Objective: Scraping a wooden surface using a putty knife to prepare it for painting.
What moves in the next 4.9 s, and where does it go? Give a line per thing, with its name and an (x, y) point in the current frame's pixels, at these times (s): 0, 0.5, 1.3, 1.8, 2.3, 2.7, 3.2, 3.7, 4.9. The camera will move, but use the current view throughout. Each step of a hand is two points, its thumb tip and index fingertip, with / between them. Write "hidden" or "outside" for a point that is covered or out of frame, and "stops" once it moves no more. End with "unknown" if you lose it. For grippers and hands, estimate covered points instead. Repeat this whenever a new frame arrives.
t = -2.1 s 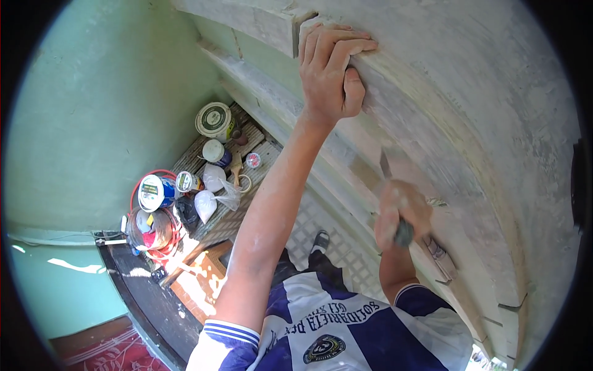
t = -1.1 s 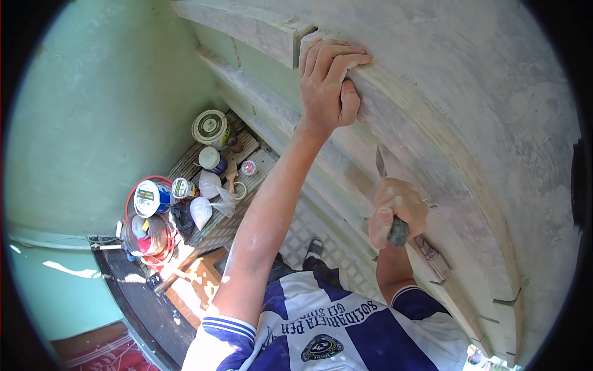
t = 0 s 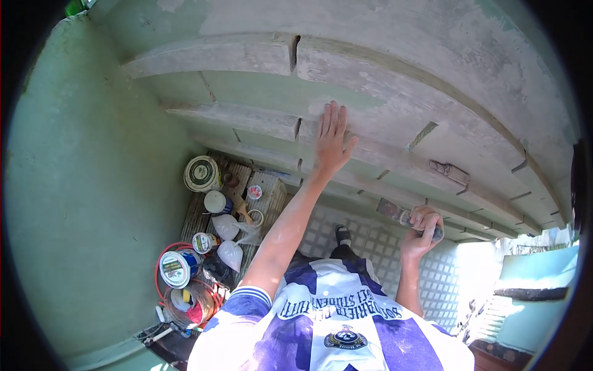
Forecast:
putty knife with black and yellow handle: (408, 217) (393, 223) (419, 191) (419, 133) (446, 141) (443, 139) (453, 136) (446, 138) (450, 140)
left hand: (353, 134)/(332, 106) (333, 151)/(311, 127) (269, 130)/(262, 140) (247, 110)/(247, 130) (244, 109)/(257, 118) (237, 106)/(244, 121) (316, 111)/(294, 127) (448, 133)/(435, 147) (476, 137)/(466, 153)
right hand: (434, 216)/(422, 226) (431, 223)/(413, 223) (453, 189)/(430, 189) (472, 160)/(450, 165) (485, 167)/(466, 172) (475, 170)/(461, 171) (486, 171)/(471, 168) (483, 174)/(465, 175) (477, 174)/(462, 170)

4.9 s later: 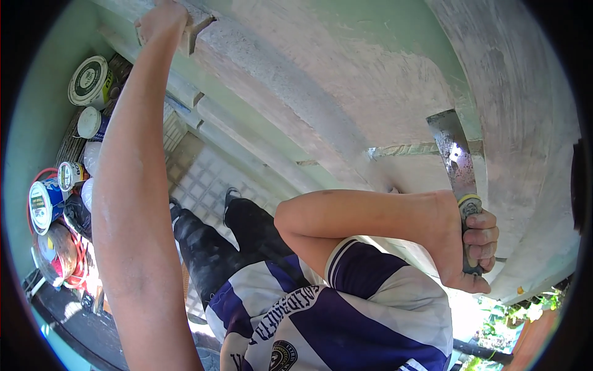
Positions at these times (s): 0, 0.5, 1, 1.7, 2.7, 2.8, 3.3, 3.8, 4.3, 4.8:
putty knife with black and yellow handle: (468, 197) (449, 191) (448, 197) (463, 185) (458, 178) (460, 174) (452, 169) (439, 162) (423, 167) (430, 176)
left hand: (489, 207)/(471, 225) (169, 19)/(142, 39) (403, 166)/(428, 147) (439, 180)/(461, 173) (431, 162)/(453, 161) (432, 160)/(451, 160) (426, 161)/(448, 162) (407, 152)/(431, 150) (391, 146)/(412, 142) (313, 107)/(353, 84)
right hand: (482, 280)/(461, 256) (471, 279)/(471, 233) (465, 268)/(464, 231) (472, 217)/(477, 214) (454, 198)/(470, 180) (453, 195)/(468, 178) (452, 192)/(462, 178) (438, 189)/(450, 173) (433, 196)/(444, 176) (429, 196)/(437, 176)

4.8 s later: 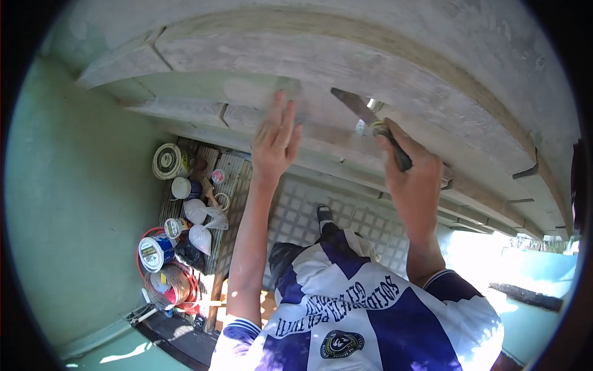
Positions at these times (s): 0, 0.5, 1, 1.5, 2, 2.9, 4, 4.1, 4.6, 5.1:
putty knife with black and yellow handle: (376, 125) (383, 122) (405, 119) (404, 117) (403, 117) (414, 124) (327, 103) (316, 123) (244, 225) (248, 240)
left hand: (295, 124)/(298, 103) (263, 188)/(255, 166) (324, 210)/(326, 190) (338, 208)/(326, 178) (356, 189)/(348, 162) (354, 156)/(353, 142) (293, 189)/(292, 180) (286, 193)/(283, 185) (192, 202)/(212, 209) (200, 195)/(214, 217)
right hand: (381, 139)/(387, 121) (383, 135)/(393, 118) (403, 132)/(416, 117) (404, 129)/(412, 120) (404, 126)/(412, 120) (412, 128)/(416, 130) (335, 124)/(347, 117) (318, 142)/(330, 133) (254, 255)/(257, 228) (256, 263)/(261, 248)

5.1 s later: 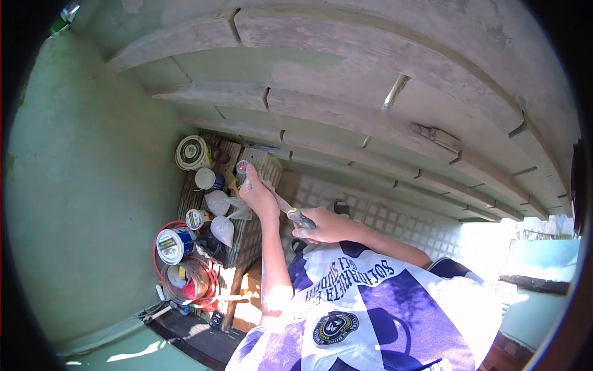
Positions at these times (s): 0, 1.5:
putty knife with black and yellow handle: (289, 211) (386, 106)
left hand: (244, 168)/(257, 188) (366, 120)/(363, 112)
right hand: (297, 233)/(300, 220) (382, 98)/(375, 112)

